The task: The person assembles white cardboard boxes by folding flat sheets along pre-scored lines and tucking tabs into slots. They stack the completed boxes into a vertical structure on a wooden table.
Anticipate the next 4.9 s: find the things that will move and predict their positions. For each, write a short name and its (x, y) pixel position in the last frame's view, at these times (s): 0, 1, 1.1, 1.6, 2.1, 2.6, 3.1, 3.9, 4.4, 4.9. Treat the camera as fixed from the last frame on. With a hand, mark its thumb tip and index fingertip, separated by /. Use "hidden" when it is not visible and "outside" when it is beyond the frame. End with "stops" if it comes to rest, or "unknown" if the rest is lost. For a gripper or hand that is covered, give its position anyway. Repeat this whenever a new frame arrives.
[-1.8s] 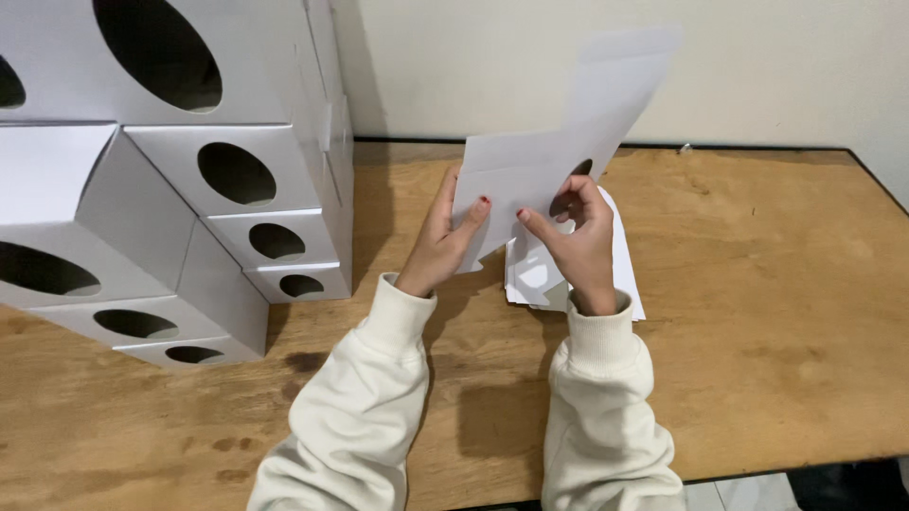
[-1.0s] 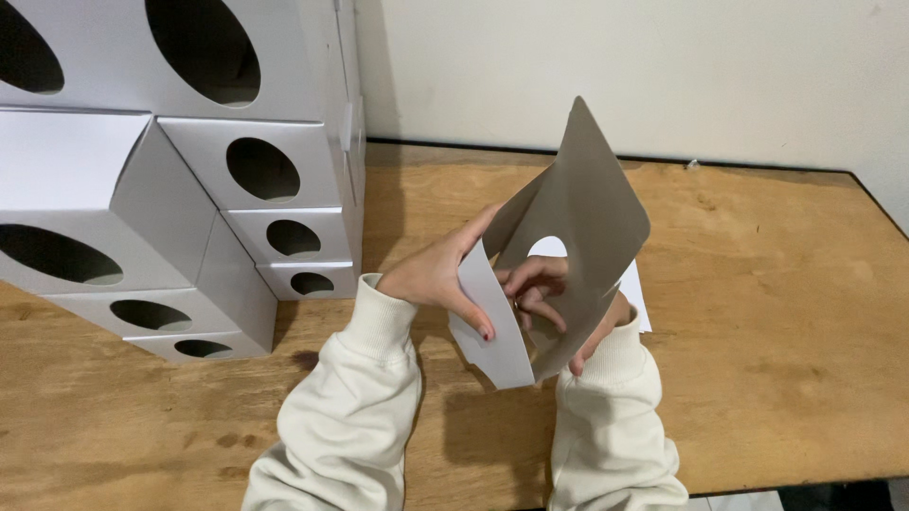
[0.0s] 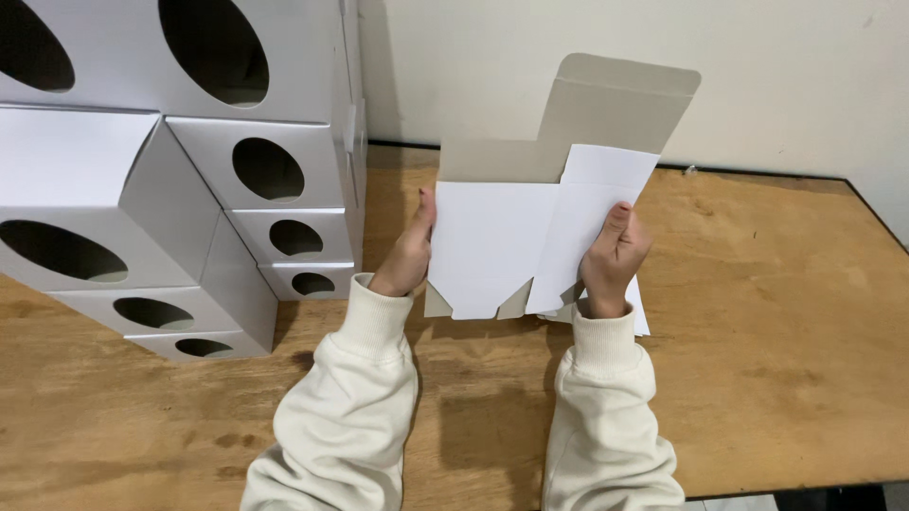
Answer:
white cardboard box with oval window: (540, 213) (494, 240) (490, 241) (483, 251) (481, 253) (496, 242) (490, 221) (484, 207) (491, 200) (487, 223)
left hand: (427, 181)/(495, 188) (465, 217)/(471, 191) (462, 222)/(467, 195) (454, 242)/(462, 203) (445, 216)/(432, 249) (460, 216)/(447, 229) (452, 217)/(440, 235) (445, 213)/(436, 233) (460, 217)/(438, 238) (472, 222)/(428, 209)
right hand: (628, 208)/(599, 239) (550, 217)/(534, 189) (540, 226)/(529, 201) (513, 242)/(519, 208) (513, 230)/(520, 258) (549, 209)/(544, 241) (520, 227)/(538, 230) (525, 220)/(552, 218) (536, 224)/(546, 259) (532, 247)/(553, 276)

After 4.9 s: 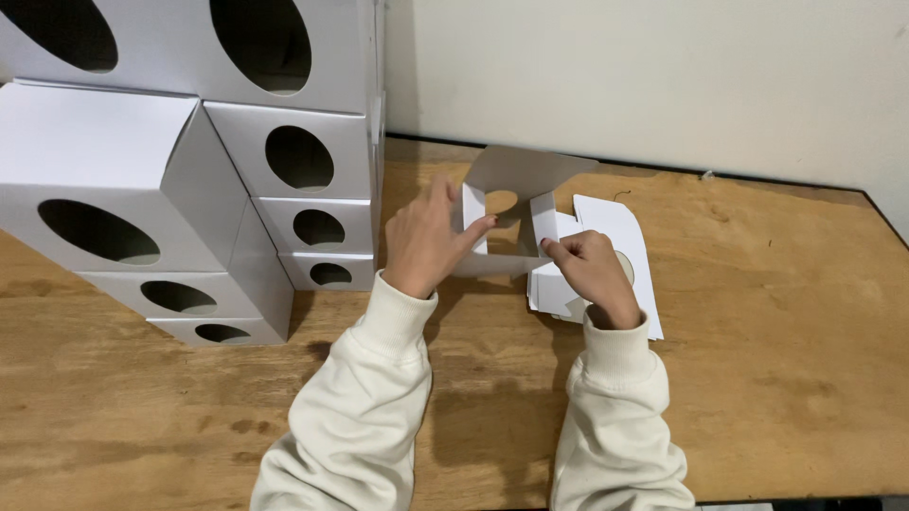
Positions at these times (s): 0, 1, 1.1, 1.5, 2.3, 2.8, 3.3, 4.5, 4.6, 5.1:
white cardboard box with oval window: (508, 220) (526, 313) (520, 322) (522, 340) (537, 330) (529, 332) (519, 298) (520, 295) (519, 285) (536, 269)
left hand: (495, 218)/(450, 203) (512, 219)/(517, 235) (514, 216)/(517, 236) (509, 195)/(518, 248) (547, 244)/(546, 246) (508, 206)/(512, 239) (498, 186)/(505, 226) (509, 323)/(526, 271) (515, 310)/(528, 266) (546, 282)/(547, 278)
right hand: (550, 245)/(572, 275) (580, 241)/(589, 202) (576, 241)/(583, 206) (561, 240)/(564, 235) (553, 243)/(555, 243) (588, 220)/(588, 244) (542, 292)/(537, 254) (564, 318)/(547, 268) (539, 307)/(537, 269) (550, 286)/(554, 272)

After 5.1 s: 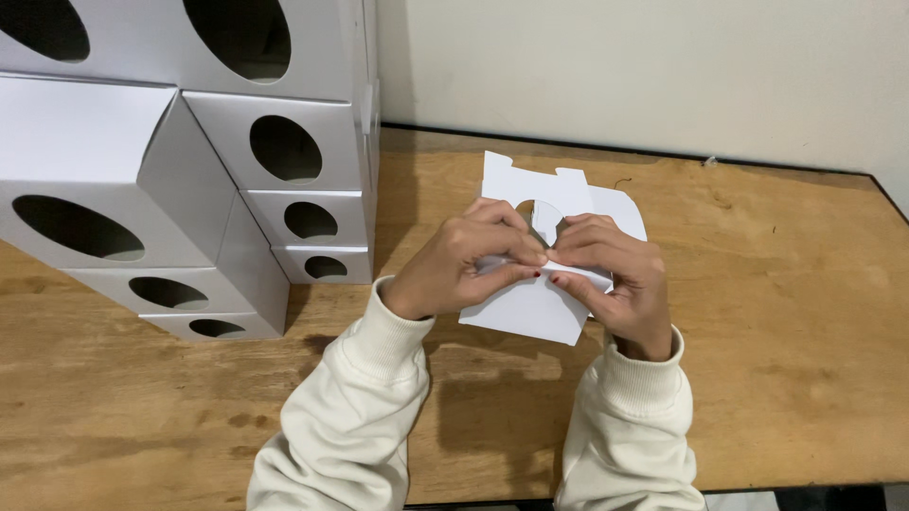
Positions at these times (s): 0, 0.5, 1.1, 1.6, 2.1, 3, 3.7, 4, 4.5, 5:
white cardboard box with oval window: (531, 260) (539, 270) (541, 305) (535, 284) (538, 257) (494, 245) (522, 272) (522, 263) (514, 249) (514, 248)
left hand: (541, 273)/(542, 269) (546, 284)/(550, 283) (505, 298)/(528, 304) (537, 304)/(545, 266) (539, 248)/(549, 214) (522, 312)/(529, 171) (556, 345)/(574, 207) (572, 342)/(570, 191) (561, 303)/(524, 161) (553, 299)/(506, 160)
right hand: (546, 278)/(549, 262) (575, 292)/(564, 271) (606, 311)/(571, 292) (554, 295)/(555, 271) (571, 245)/(574, 234) (596, 231)/(609, 181) (591, 246)/(601, 232) (595, 221)/(586, 216) (577, 286)/(564, 243) (547, 285)/(532, 249)

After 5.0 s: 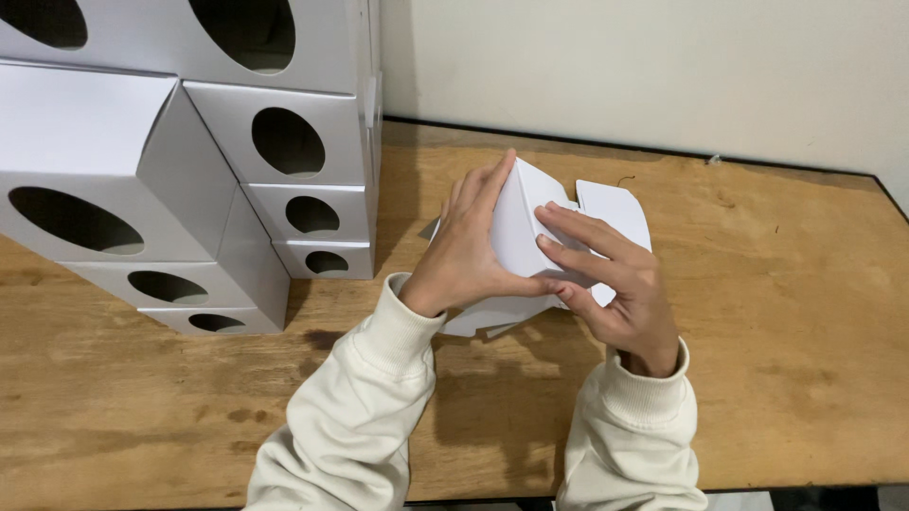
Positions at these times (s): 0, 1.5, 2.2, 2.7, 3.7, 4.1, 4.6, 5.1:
white cardboard box with oval window: (518, 244) (488, 257) (490, 258) (488, 258) (489, 257) (493, 250) (491, 248) (490, 238)
left hand: (556, 296)/(511, 155) (500, 267)/(492, 181) (439, 227)/(457, 205) (468, 248)/(444, 213) (457, 226)/(448, 247) (465, 216)/(451, 239) (452, 236)/(443, 250) (452, 238)/(438, 251)
right hand: (552, 282)/(536, 246) (548, 239)/(542, 212) (540, 245)/(543, 239) (512, 252)/(533, 245) (520, 236)/(534, 255) (532, 226)/(541, 252) (529, 239)/(538, 261) (531, 244)/(539, 261)

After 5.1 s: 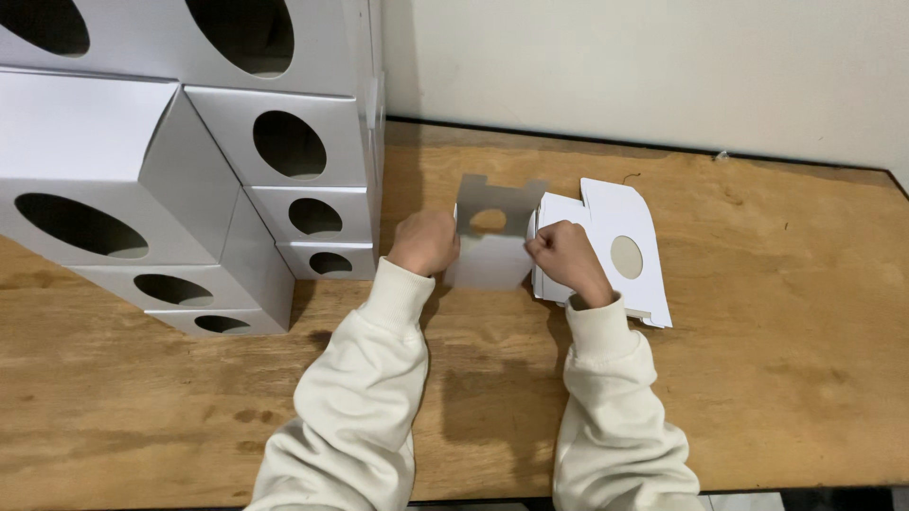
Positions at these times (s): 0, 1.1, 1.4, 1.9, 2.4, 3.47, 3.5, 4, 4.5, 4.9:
white cardboard box with oval window: (494, 237) (496, 235) (494, 236) (493, 238) (509, 250) (550, 289) (540, 288) (520, 241) (501, 230) (499, 233)
left hand: (456, 238)/(443, 251) (471, 244)/(474, 228) (473, 240)/(475, 244) (479, 263)/(475, 264) (514, 239)/(482, 245) (513, 252)/(528, 229) (511, 261)/(527, 231) (481, 207)/(483, 204) (472, 217)/(463, 215) (481, 258)/(484, 230)
right hand: (536, 244)/(544, 261) (527, 252)/(519, 220) (515, 245)/(512, 240) (512, 267)/(510, 262) (536, 244)/(553, 249) (573, 222)/(561, 226) (566, 222)/(554, 225) (616, 189)/(577, 185) (532, 221)/(545, 193) (523, 254)/(518, 228)

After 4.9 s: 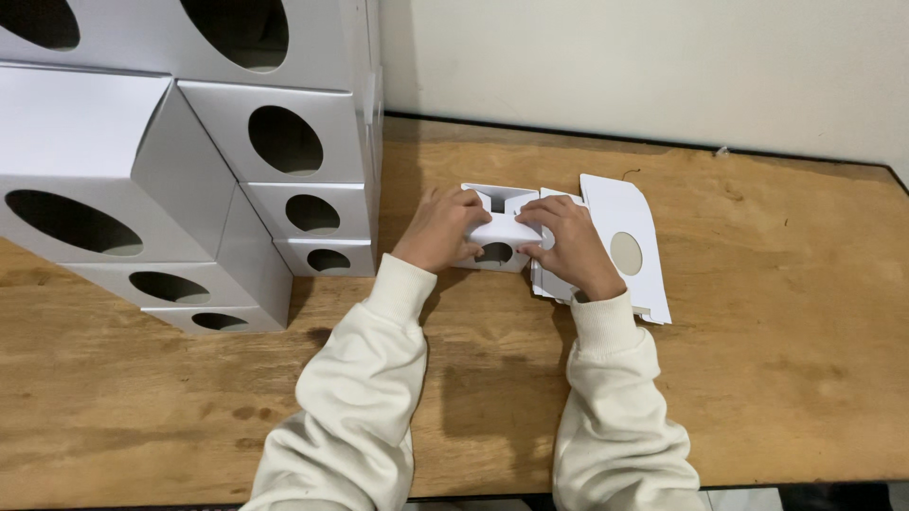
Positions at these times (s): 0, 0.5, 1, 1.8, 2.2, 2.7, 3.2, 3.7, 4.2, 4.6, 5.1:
left hand: (479, 253)/(483, 226) (490, 245)/(489, 242) (492, 245)/(481, 243) (476, 222)/(462, 206) (477, 223)/(476, 204) (494, 230)/(496, 200) (496, 211)/(487, 188) (486, 206)/(480, 184) (492, 216)/(486, 191) (489, 219)/(489, 198) (486, 207)/(479, 182)
right hand: (521, 250)/(516, 223) (497, 243)/(499, 243) (545, 244)/(547, 242) (520, 225)/(526, 197) (495, 265)/(503, 215) (505, 237)/(503, 214) (492, 239)/(504, 194) (517, 255)/(483, 244) (504, 243)/(498, 228) (487, 250)/(514, 213) (509, 245)/(531, 192)

